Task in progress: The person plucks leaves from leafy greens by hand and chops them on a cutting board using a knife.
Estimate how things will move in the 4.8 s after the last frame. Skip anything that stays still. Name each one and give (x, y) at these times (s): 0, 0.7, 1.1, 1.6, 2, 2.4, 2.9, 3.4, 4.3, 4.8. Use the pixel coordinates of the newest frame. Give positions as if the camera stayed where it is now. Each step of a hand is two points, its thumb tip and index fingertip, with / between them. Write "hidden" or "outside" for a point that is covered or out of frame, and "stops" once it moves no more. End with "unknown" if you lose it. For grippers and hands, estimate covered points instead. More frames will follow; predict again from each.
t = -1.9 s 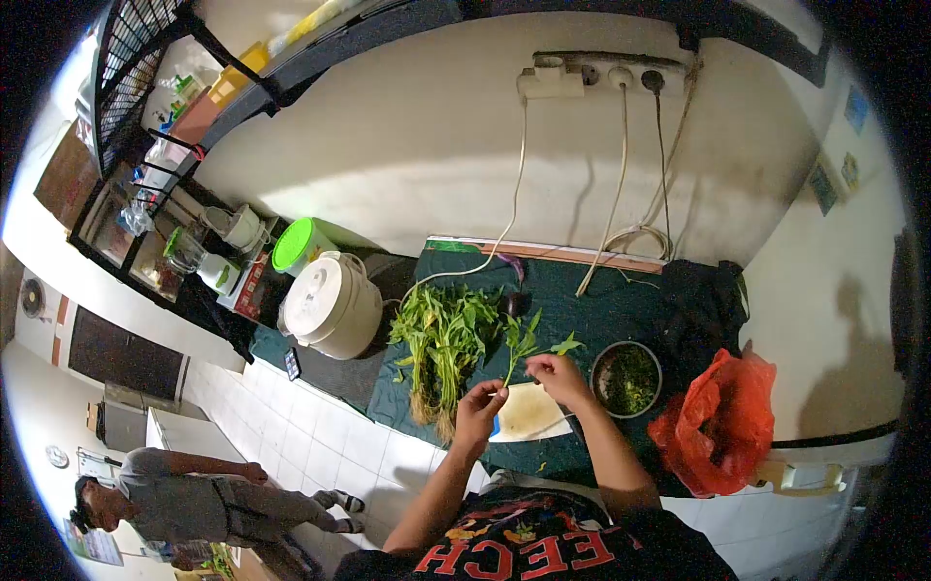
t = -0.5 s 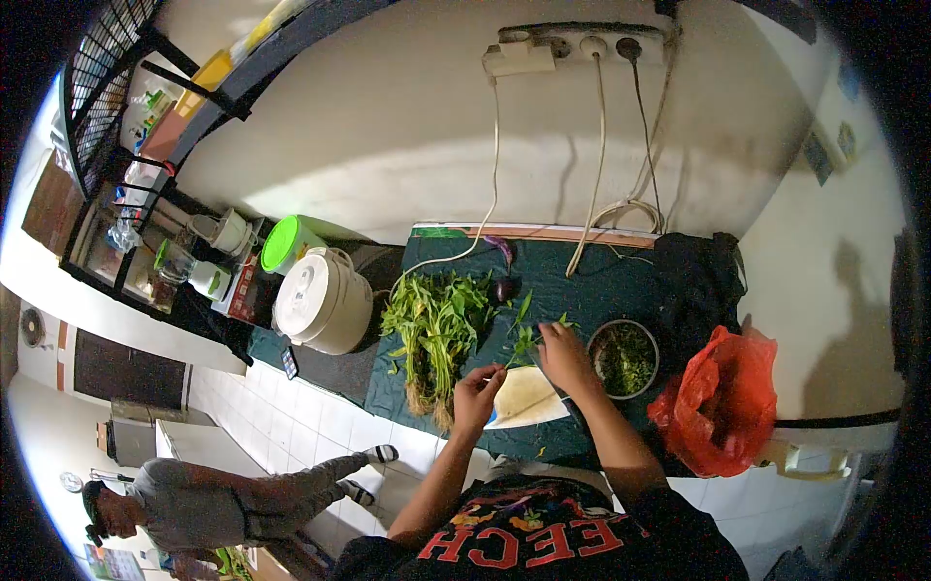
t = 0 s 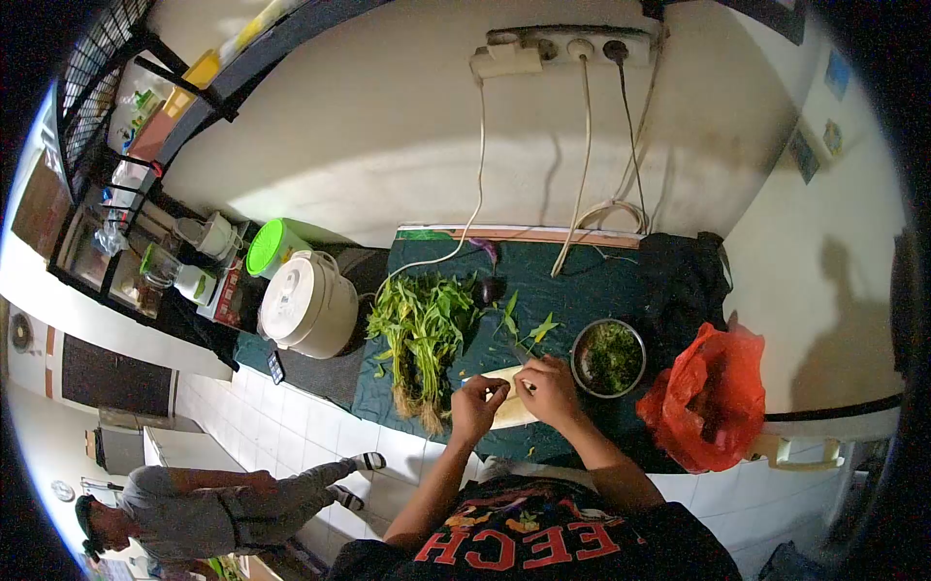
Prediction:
kitchen knife with black handle: (522, 354) (522, 354) (522, 354) (543, 384) (526, 403) (519, 397) (568, 406) (571, 388) stops
single water spinach stalk: (509, 385) (461, 398) (509, 402) (514, 386) (516, 394) (496, 399) (522, 381) (546, 404) (537, 428) (511, 400)
left hand: (505, 388)/(501, 385) (387, 365)/(398, 364) (498, 411)/(507, 395) (504, 398)/(501, 392) (507, 408)/(508, 401) (493, 410)/(492, 403) (522, 388)/(520, 381) (555, 411)/(555, 411) (527, 435)/(532, 428) (496, 412)/(492, 406)
right hand: (520, 385)/(518, 383) (483, 410)/(482, 403) (513, 406)/(515, 398) (561, 425)/(572, 406) (547, 434)/(557, 433) (536, 429)/(546, 427) (578, 443)/(590, 436) (580, 417)/(579, 409) (555, 435)/(549, 422) (568, 441)/(582, 419)

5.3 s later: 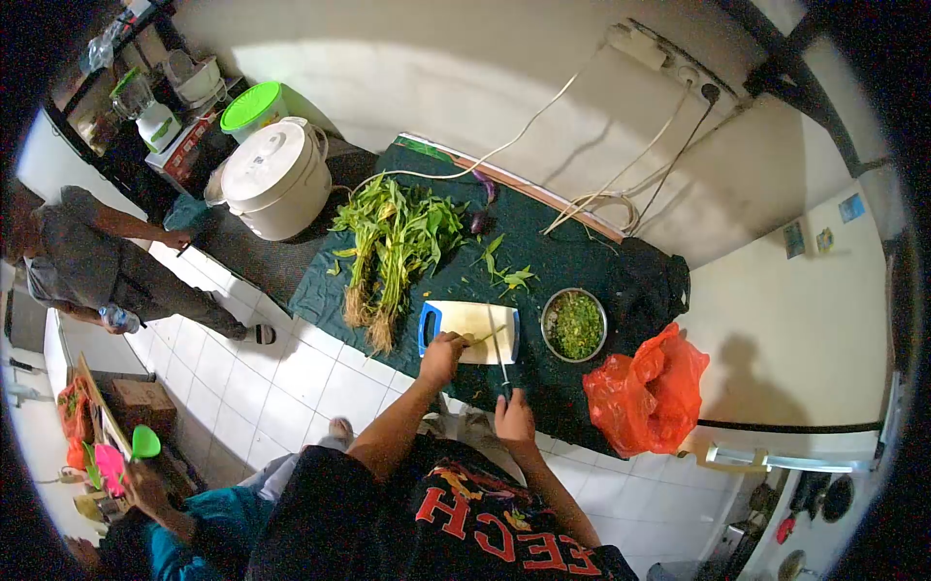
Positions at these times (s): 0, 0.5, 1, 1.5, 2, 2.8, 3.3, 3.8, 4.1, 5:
kitchen knife with black handle: (500, 360) (484, 351) (484, 361) (484, 358) (464, 361) (452, 364) (445, 365) (464, 340) (472, 372) (523, 389)
single water spinach stalk: (484, 336) (485, 336) (481, 332) (479, 331) (473, 329) (474, 328) (475, 326) (477, 323) (481, 326) (505, 356)
left hand: (462, 348)/(467, 344) (454, 354)/(464, 345) (456, 341)/(457, 336) (448, 342)/(454, 335) (447, 338)/(457, 334) (444, 332)/(449, 330) (443, 325)/(449, 326) (441, 321)/(453, 323) (469, 310)/(480, 307) (502, 358)/(504, 359)
right hand: (502, 397)/(517, 390) (485, 384)/(500, 380) (486, 397)/(499, 399) (481, 394)/(492, 398) (442, 390)/(458, 393) (427, 384)/(441, 392) (413, 381)/(427, 383) (435, 364)/(446, 374) (434, 391)/(437, 401) (475, 414)/(472, 404)

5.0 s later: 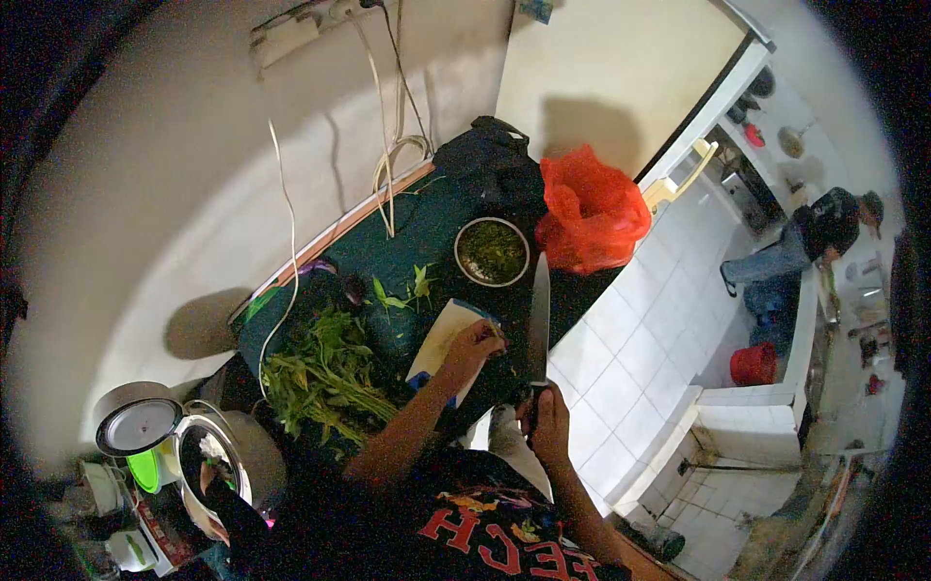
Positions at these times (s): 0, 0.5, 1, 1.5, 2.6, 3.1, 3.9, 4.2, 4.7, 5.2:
kitchen knife with black handle: (538, 334) (583, 328) (597, 328) (624, 326) (646, 340) (637, 338) (630, 338) (621, 332) (618, 318) (592, 306)
single water spinach stalk: (498, 336) (550, 346) (572, 343) (598, 342) (614, 362) (604, 359) (599, 366) (592, 371) (592, 381) (574, 364)
left hand: (498, 339)/(500, 337) (548, 354)/(548, 331) (572, 350)/(571, 319) (598, 357)/(601, 312) (615, 369)/(614, 334) (604, 360)/(606, 335) (601, 366)/(601, 340) (588, 364)/(590, 342) (588, 362)/(594, 352) (573, 362)/(579, 355)
right hand: (546, 390)/(533, 387) (594, 392)/(566, 383) (602, 402)/(582, 378) (620, 405)/(604, 374) (626, 426)/(615, 383) (615, 423)/(609, 376) (608, 424)/(605, 379) (602, 419)/(601, 375) (602, 409)/(602, 365) (581, 388)/(587, 356)

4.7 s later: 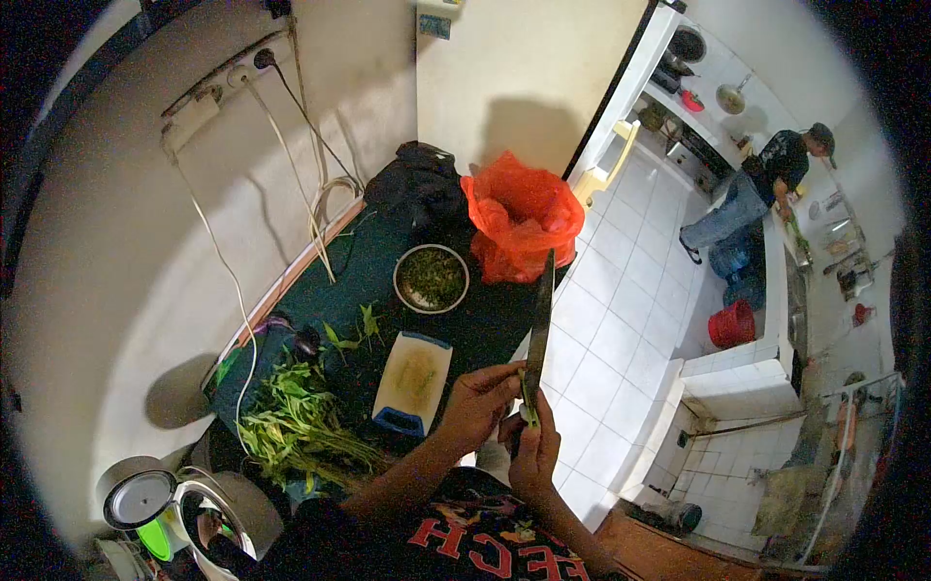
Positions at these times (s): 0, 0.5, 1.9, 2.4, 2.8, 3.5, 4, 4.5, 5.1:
kitchen knife with black handle: (540, 334) (514, 325) (470, 389) (466, 397) (459, 395) (461, 398) (459, 396) (455, 397) (449, 393)
single water spinach stalk: (528, 398) (509, 384) (387, 372) (418, 380) (406, 365) (402, 359) (391, 373) (390, 373) (398, 370)
left hand: (519, 381)/(527, 368) (506, 382)/(515, 374) (393, 369)/(388, 364) (429, 377)/(423, 372) (418, 378)/(412, 371) (406, 370)/(405, 361) (429, 369)/(431, 362) (422, 369)/(422, 364) (429, 375)/(427, 368)
right hand: (534, 428)/(534, 382) (513, 409)/(520, 375) (491, 423)/(488, 416) (474, 435)/(477, 429) (478, 433)/(480, 426) (468, 431)/(476, 420) (465, 428)/(474, 420) (463, 429)/(473, 423) (457, 430)/(470, 427)

